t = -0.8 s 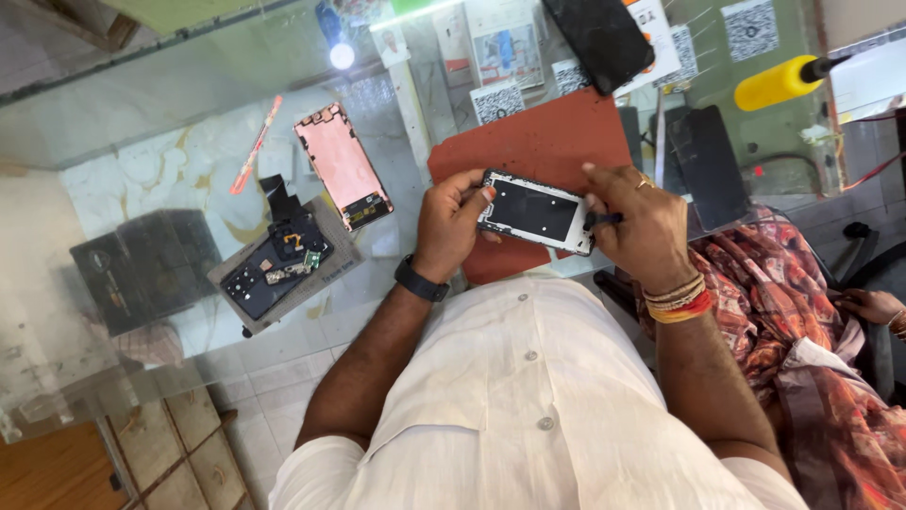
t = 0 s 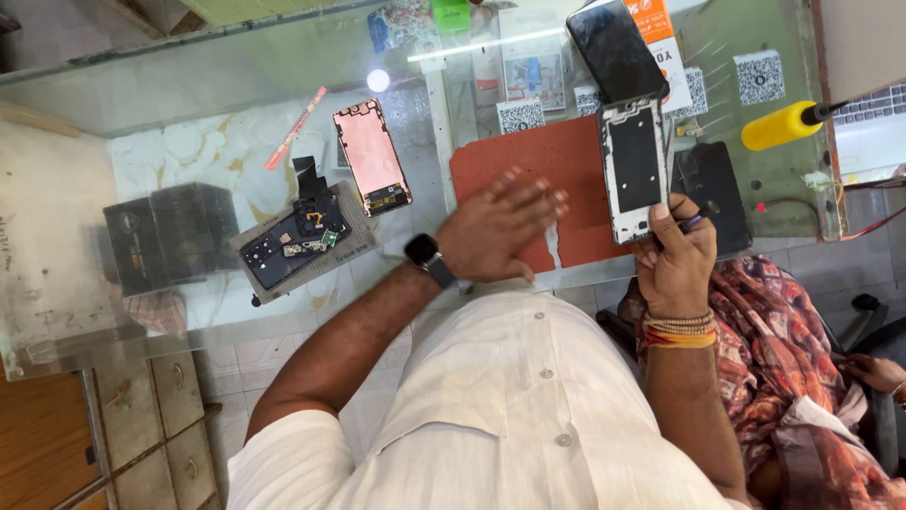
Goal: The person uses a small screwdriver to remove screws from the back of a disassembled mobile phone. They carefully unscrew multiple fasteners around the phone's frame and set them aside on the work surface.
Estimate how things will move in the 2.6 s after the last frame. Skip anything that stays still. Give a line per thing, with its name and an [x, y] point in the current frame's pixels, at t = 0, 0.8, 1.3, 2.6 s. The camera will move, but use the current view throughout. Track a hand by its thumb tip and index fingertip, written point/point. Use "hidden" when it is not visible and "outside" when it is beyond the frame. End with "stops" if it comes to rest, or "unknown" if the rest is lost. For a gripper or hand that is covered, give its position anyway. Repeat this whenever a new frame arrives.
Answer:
black and silver phone frame: [634, 170] [579, 174] [567, 182] [554, 206]
small purple and black screwdriver: [689, 222] [641, 211] [628, 213] [512, 242]
left hand: [536, 284]/[559, 204] [494, 208]/[469, 130] [516, 193]/[500, 132] [416, 358]/[397, 372]
right hand: [659, 204]/[655, 204] [608, 203]/[609, 203] [593, 208]/[597, 205] [519, 258]/[520, 232]

